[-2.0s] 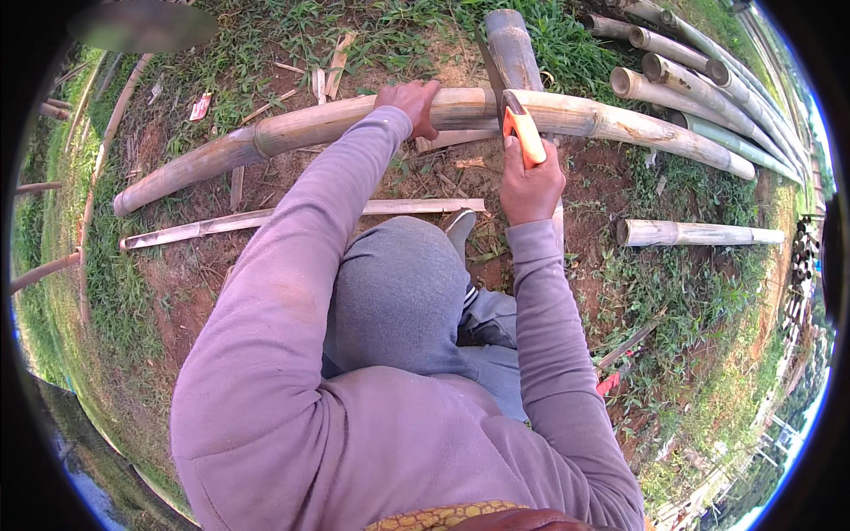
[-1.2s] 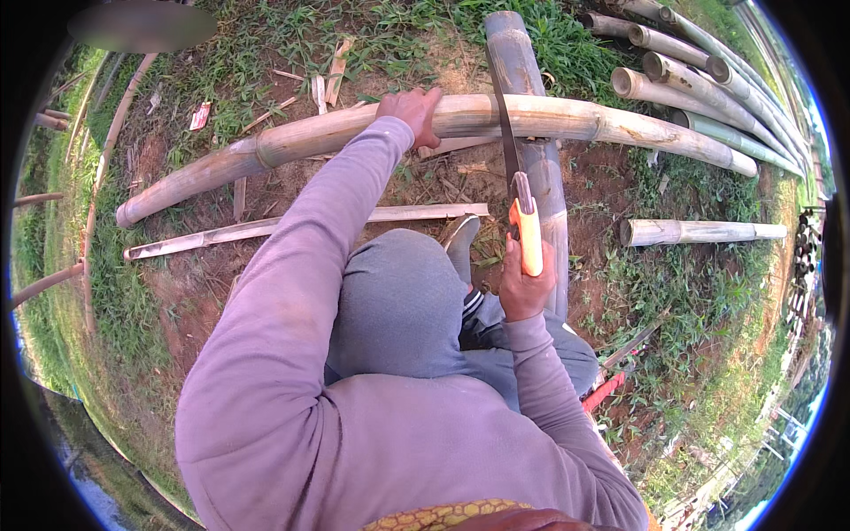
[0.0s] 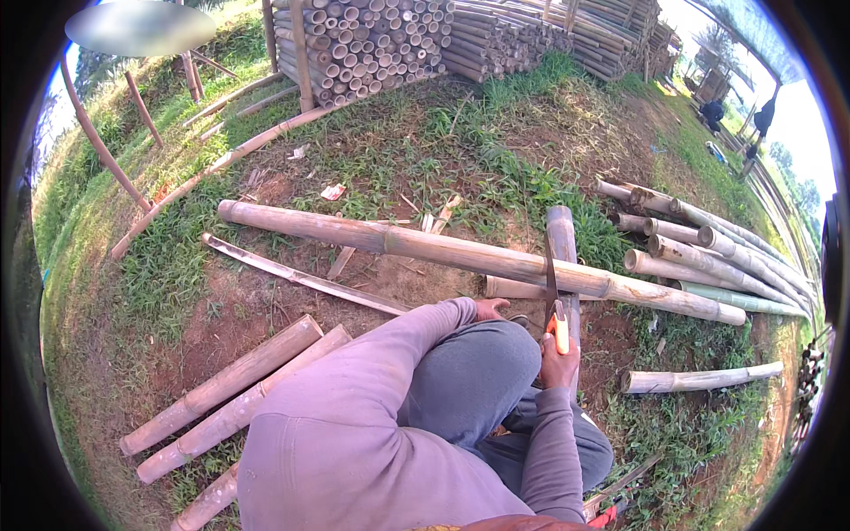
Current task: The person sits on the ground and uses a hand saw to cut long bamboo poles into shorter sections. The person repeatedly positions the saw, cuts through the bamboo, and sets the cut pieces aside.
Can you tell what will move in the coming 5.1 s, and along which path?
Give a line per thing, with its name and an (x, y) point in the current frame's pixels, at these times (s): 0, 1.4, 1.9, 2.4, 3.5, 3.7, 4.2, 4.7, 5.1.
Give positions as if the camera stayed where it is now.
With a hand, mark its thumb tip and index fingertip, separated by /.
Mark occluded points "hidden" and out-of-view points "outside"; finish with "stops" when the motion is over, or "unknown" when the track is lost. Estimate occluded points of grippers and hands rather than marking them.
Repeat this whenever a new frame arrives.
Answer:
hand saw with orange handle: (556, 303) (546, 300) (532, 311) hidden (521, 348) stops
dark gray slip-on shoe: (519, 321) (481, 298) (462, 241) (643, 368) outside outside stops
dark gray slip-on shoe: hidden hidden hidden hidden (533, 279) (533, 279) (596, 364) (687, 405) outside
left hand: (496, 325)/(496, 302) (486, 280)/(486, 279) (431, 190)/(444, 192) (593, 232)/(613, 254) (540, 226)/(533, 218) (551, 319)/(555, 298) (536, 395)/(545, 370) (499, 371)/(494, 351) (448, 325)/(430, 332)
right hand: (535, 330)/(538, 335) (537, 334)/(541, 338) (518, 339)/(540, 334) (533, 372)/(608, 342) (562, 507)/(583, 516) (585, 405)/(585, 397) (581, 392)/(562, 369) (653, 447)/(639, 432) outside

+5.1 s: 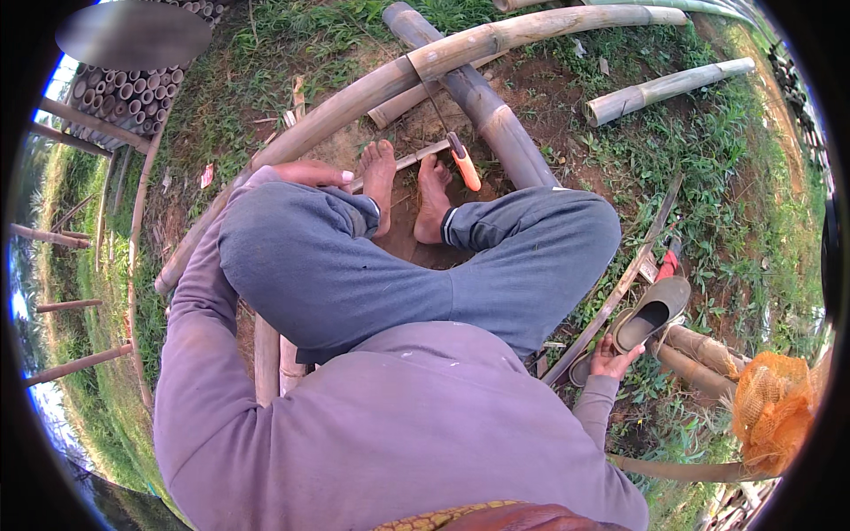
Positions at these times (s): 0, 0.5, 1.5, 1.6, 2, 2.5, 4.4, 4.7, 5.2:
hand saw with orange handle: (452, 139) (452, 139) (452, 139) (452, 139) (455, 142) (445, 105) (397, 46) (389, 59) (370, 45)
long pale bamboo pole: (379, 84) (379, 84) (379, 84) (379, 84) (384, 88) (386, 97) (398, 89) stops
dark gray slip-on shoe: (651, 315) (641, 291) stops
left hand: (350, 174)/(350, 192) (276, 179)/(269, 199) (282, 42)/(271, 42) (306, 71)/(290, 66) (310, 158)/(292, 121) (306, 167)/(300, 139) (376, 116)/(365, 90) stops
right hand: (644, 344)/(619, 332) (567, 270)/(586, 290) (501, 139)/(508, 132) (485, 166)/(497, 152) (460, 194)/(478, 171) (468, 157)/(479, 165) (441, 93)/(448, 94) (477, 153)/(485, 145) (475, 150)/(481, 143)

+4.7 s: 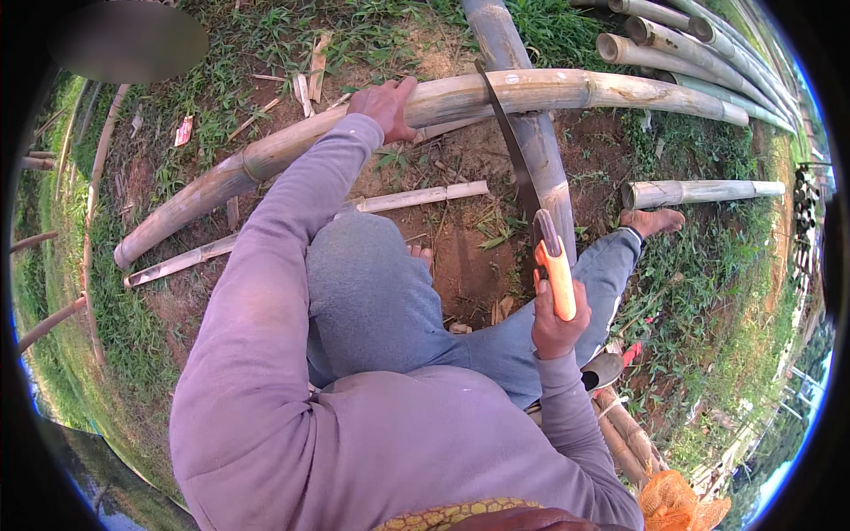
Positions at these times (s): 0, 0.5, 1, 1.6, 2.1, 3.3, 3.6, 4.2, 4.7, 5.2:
hand saw with orange handle: (541, 215) (543, 210) (538, 164) (557, 186) (538, 156) (538, 156) (538, 156) (483, 189) (435, 184) (432, 219)
long pale bamboo pole: (449, 97) (449, 100) (447, 98) (450, 99) (433, 101) (414, 96) (413, 101) (423, 103) (396, 107) (392, 114)
thick gray bamboo log: (542, 157) (542, 157) (542, 157) (542, 157) (534, 159) (489, 169) (492, 159) stops
left hand: (410, 131)/(409, 84) (413, 138)/(408, 93) (413, 133)/(407, 87) (411, 135)/(414, 81) (396, 137)/(402, 83) (369, 129)/(384, 72) (372, 137)/(381, 81) (382, 141)/(385, 87) (349, 147)/(344, 103) (350, 153)/(341, 110)
right hand: (536, 270)/(547, 262) (537, 270)/(545, 262) (516, 211)/(527, 208) (531, 259)/(538, 221) (524, 197)/(556, 167) (481, 156)/(499, 135) (513, 175)/(511, 169) (477, 249)/(498, 236) (464, 230)/(482, 210) (482, 276)/(497, 266)

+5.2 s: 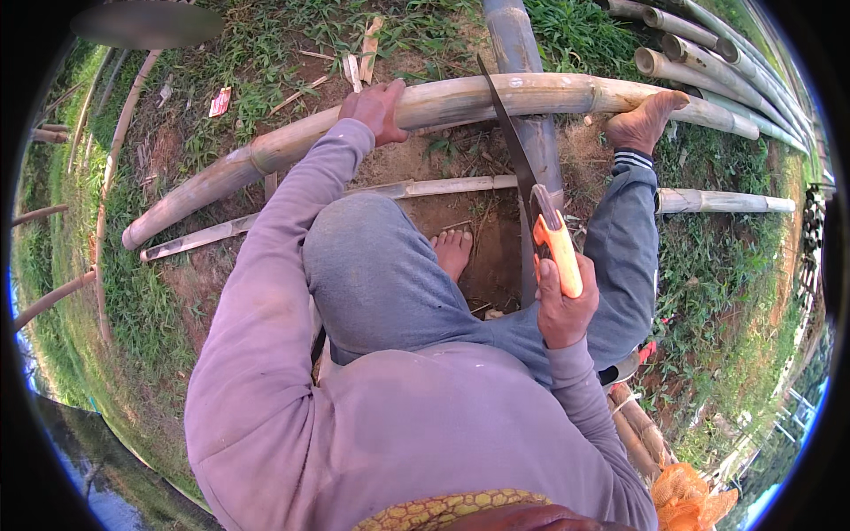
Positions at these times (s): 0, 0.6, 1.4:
hand saw with orange handle: (537, 194) (537, 208) (525, 147)
right hand: (542, 258)/(554, 250) (535, 258)/(549, 249) (519, 200)/(534, 195)

